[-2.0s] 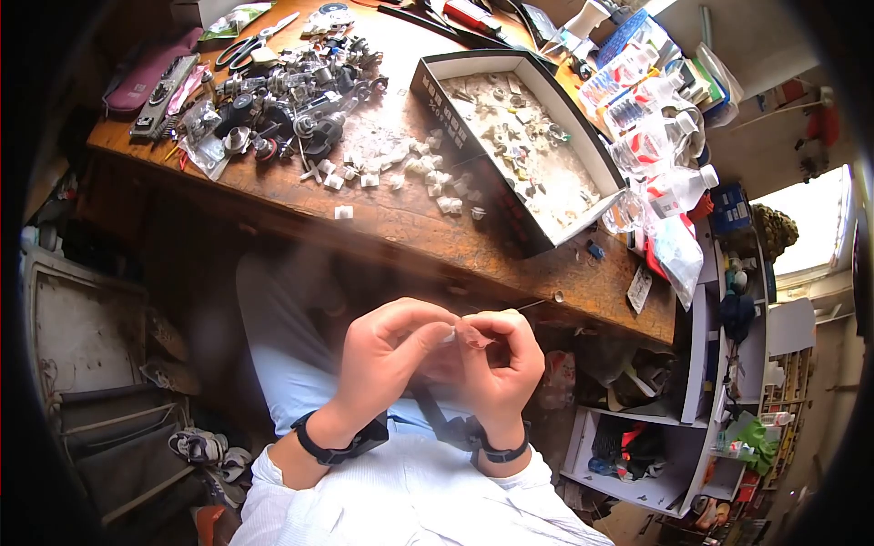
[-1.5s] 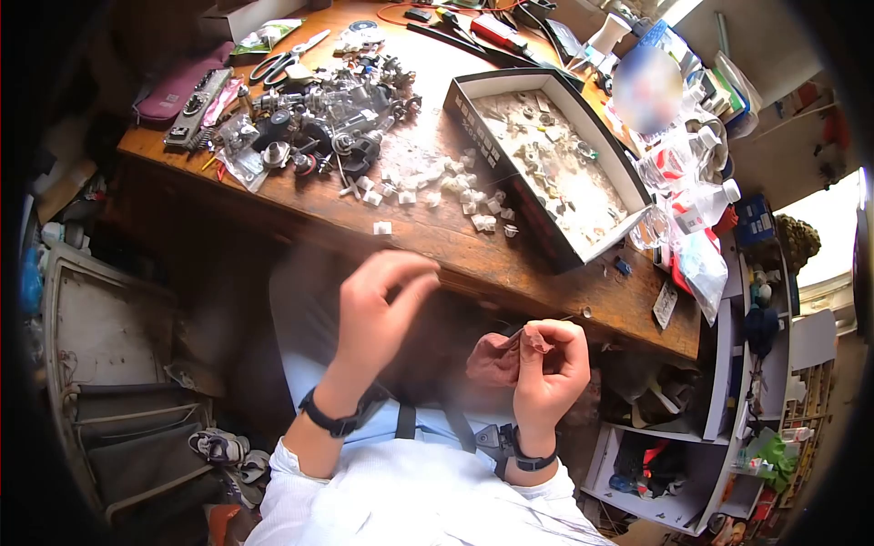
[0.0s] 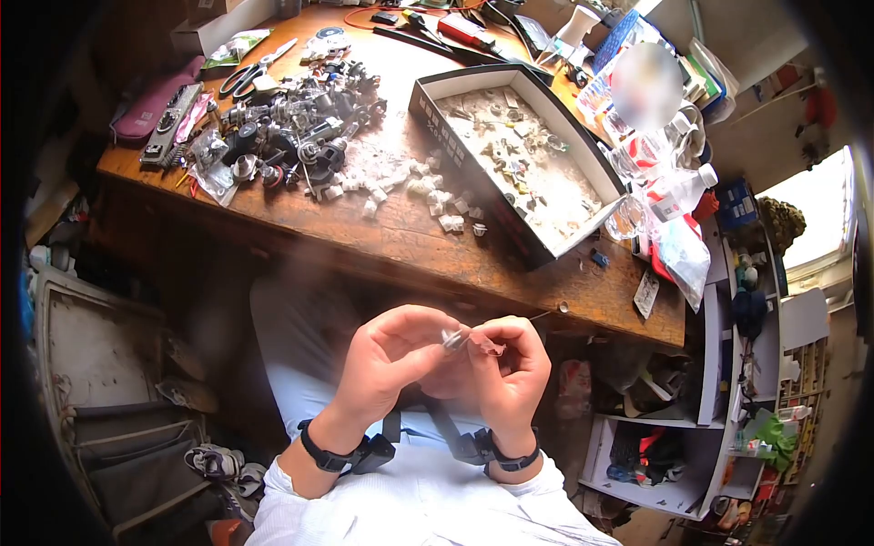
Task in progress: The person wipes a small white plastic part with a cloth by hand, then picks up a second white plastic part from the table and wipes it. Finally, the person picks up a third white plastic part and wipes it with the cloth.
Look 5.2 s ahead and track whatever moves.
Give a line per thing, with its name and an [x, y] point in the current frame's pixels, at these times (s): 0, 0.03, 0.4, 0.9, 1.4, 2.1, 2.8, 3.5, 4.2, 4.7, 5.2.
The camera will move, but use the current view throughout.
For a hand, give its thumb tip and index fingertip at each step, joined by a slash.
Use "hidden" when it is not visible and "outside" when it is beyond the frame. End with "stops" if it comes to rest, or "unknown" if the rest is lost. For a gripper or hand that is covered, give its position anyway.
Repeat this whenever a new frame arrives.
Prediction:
small white plastic part: [452, 339] [452, 339] [451, 341] [450, 344] [453, 346] [454, 354] [452, 354] [454, 355] [456, 356] [445, 347] [449, 347]
left hand: [441, 353]/[448, 321] [441, 353]/[448, 322] [441, 356]/[453, 325] [437, 357]/[453, 329] [445, 357]/[456, 331] [459, 364]/[464, 337] [451, 361]/[455, 337] [454, 365]/[466, 340] [448, 366]/[461, 339] [443, 355]/[443, 324] [438, 355]/[439, 338]
right hand: [472, 343]/[480, 331] [472, 343]/[480, 332] [469, 340]/[478, 333] [468, 349]/[478, 340] [469, 348]/[479, 344] [469, 351]/[477, 344] [465, 353]/[471, 346] [476, 343]/[485, 347] [473, 351]/[481, 346] [477, 354]/[480, 348] [457, 354]/[468, 343]

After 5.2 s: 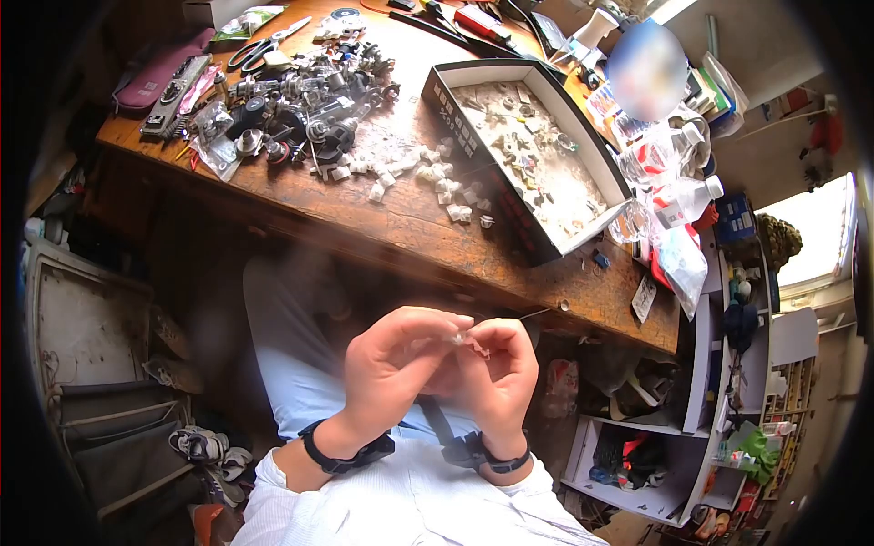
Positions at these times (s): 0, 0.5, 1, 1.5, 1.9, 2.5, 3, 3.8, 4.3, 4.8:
reddish-brown cloth: [471, 349] [452, 379] [469, 358] [476, 357] [479, 328] [472, 347] [487, 342] [484, 350] [487, 340] [482, 340]
small white plastic part: [457, 339] [465, 347] [409, 236] hidden hidden hidden hidden hidden hidden hidden
small white plastic part: hidden hidden hidden hidden [449, 245] [453, 327] [471, 365] [455, 337] [461, 350] [455, 337]
left hand: [443, 346]/[447, 329] [443, 351]/[462, 340] [396, 243]/[400, 232] [446, 218]/[460, 199] [438, 253]/[438, 237] [452, 347]/[451, 320] [462, 376]/[468, 355] [445, 352]/[447, 329] [446, 352]/[450, 336] [439, 340]/[446, 322]
right hand: [462, 347]/[474, 336] [476, 346]/[487, 337] [507, 329]/[516, 325] [512, 332]/[521, 327] [508, 324]/[510, 317] [492, 326]/[493, 321] [496, 330]/[503, 330] [471, 342]/[485, 339] [469, 339]/[483, 339] [470, 334]/[480, 333]

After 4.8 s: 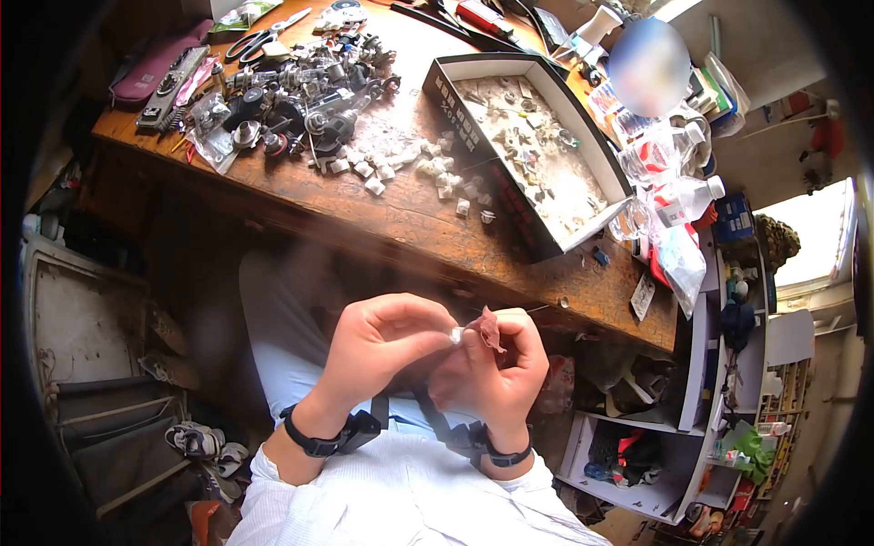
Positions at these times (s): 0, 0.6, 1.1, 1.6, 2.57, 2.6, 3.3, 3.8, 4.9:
reddish-brown cloth: [483, 337] [485, 340] [490, 338] [486, 340] [488, 345] [488, 345] [477, 349] [473, 352] [478, 344]
left hand: [440, 337]/[447, 320] [450, 341]/[458, 323] [452, 343]/[472, 320] [445, 343]/[450, 316] [448, 342]/[456, 322] [449, 342]/[457, 322] [445, 342]/[454, 322] [445, 343]/[454, 321] [454, 347]/[464, 315]

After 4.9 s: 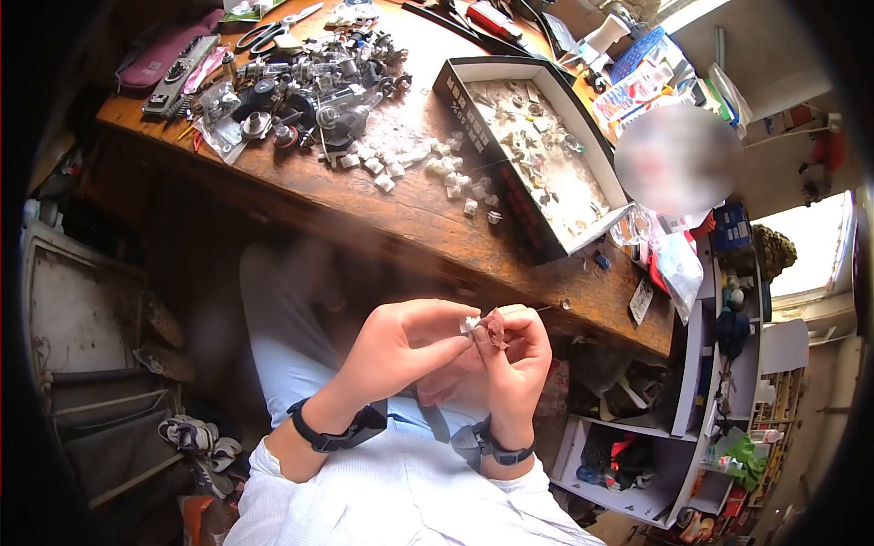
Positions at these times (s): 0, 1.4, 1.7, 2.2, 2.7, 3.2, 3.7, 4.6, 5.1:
reddish-brown cloth: [486, 341] [484, 346] [492, 334] [499, 329] [489, 336] [493, 338] [489, 339] [500, 334] [492, 339]
right hand: [483, 326]/[490, 328] [497, 317]/[506, 313] [489, 321]/[495, 321] [490, 318]/[498, 316] [483, 325]/[491, 324] [477, 333]/[489, 329] [474, 334]/[487, 332] [488, 329]/[498, 323] [485, 330]/[491, 332]

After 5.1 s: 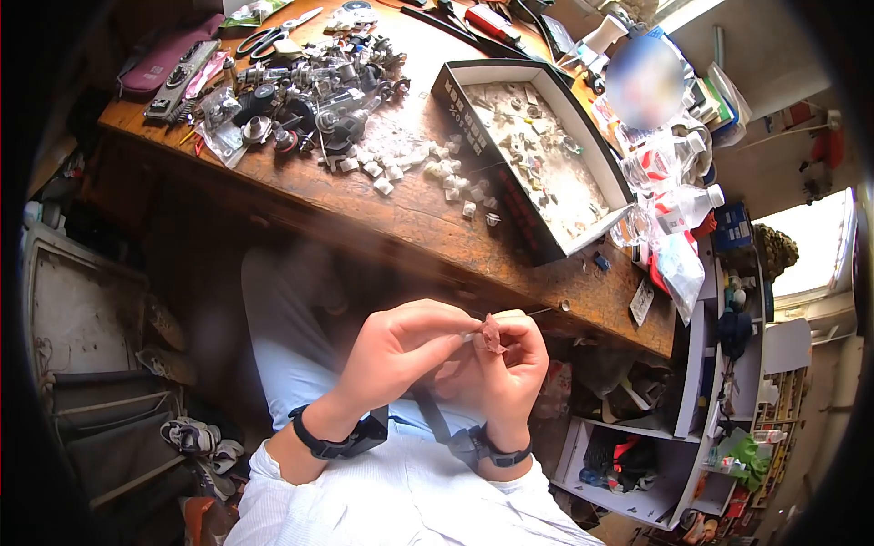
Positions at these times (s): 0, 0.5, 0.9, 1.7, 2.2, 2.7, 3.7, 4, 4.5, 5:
reddish-brown cloth: [489, 340] [483, 341] [488, 337] [476, 340] [482, 342] [477, 341] [479, 336] [507, 334] [502, 358] [511, 362]
small white plastic part: [467, 337] [464, 336] [469, 335] [462, 329] [463, 342] [461, 338] [458, 330] [451, 321] hidden hidden
left hand: [455, 338]/[469, 315] [453, 338]/[461, 327] [455, 342]/[462, 326] [449, 336]/[459, 318] [453, 341]/[464, 327] [455, 353]/[467, 335] [456, 333]/[455, 322] [454, 321]/[451, 317] [394, 197]/[399, 170] [457, 210]/[461, 192]
right hand: [483, 331]/[488, 333] [477, 335]/[481, 334] [481, 328]/[485, 330] [470, 336]/[478, 334] [477, 335]/[484, 336] [470, 332]/[479, 334] [480, 324]/[491, 326] [510, 319]/[518, 331] [507, 327]/[517, 337] [517, 335]/[526, 340]

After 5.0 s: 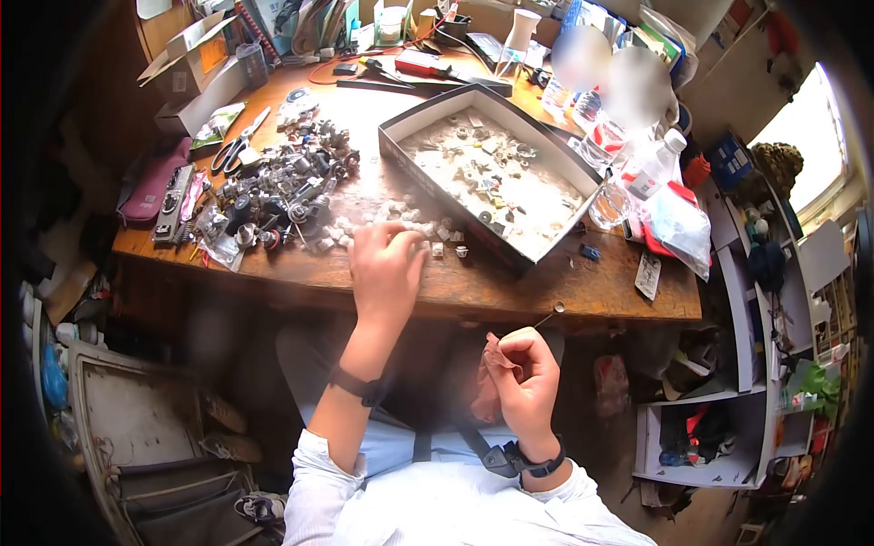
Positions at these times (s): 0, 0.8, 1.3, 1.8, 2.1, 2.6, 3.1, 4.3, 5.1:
reddish-brown cloth: [490, 377] [458, 363] [469, 351] [471, 352] [462, 353] [462, 357] [473, 354] [461, 360] [472, 353]
small white plastic part with wire: hidden [440, 343] [456, 360] [449, 351] [446, 354] [448, 356] [455, 365] [446, 363] [455, 360]
left hand: [421, 255]/[418, 239] [432, 355]/[428, 337] [446, 367]/[447, 351] [439, 363]/[442, 344] [438, 358]/[437, 333] [437, 361]/[448, 345] [445, 369]/[456, 357] [435, 360]/[440, 352] [448, 373]/[448, 352]
right hand: [489, 351]/[499, 353] [459, 343]/[465, 340] [460, 346]/[471, 344] [466, 340]/[475, 337] [453, 347]/[461, 345] [457, 350]/[465, 349] [472, 335]/[481, 337] [455, 353]/[460, 348] [464, 347]/[468, 337]

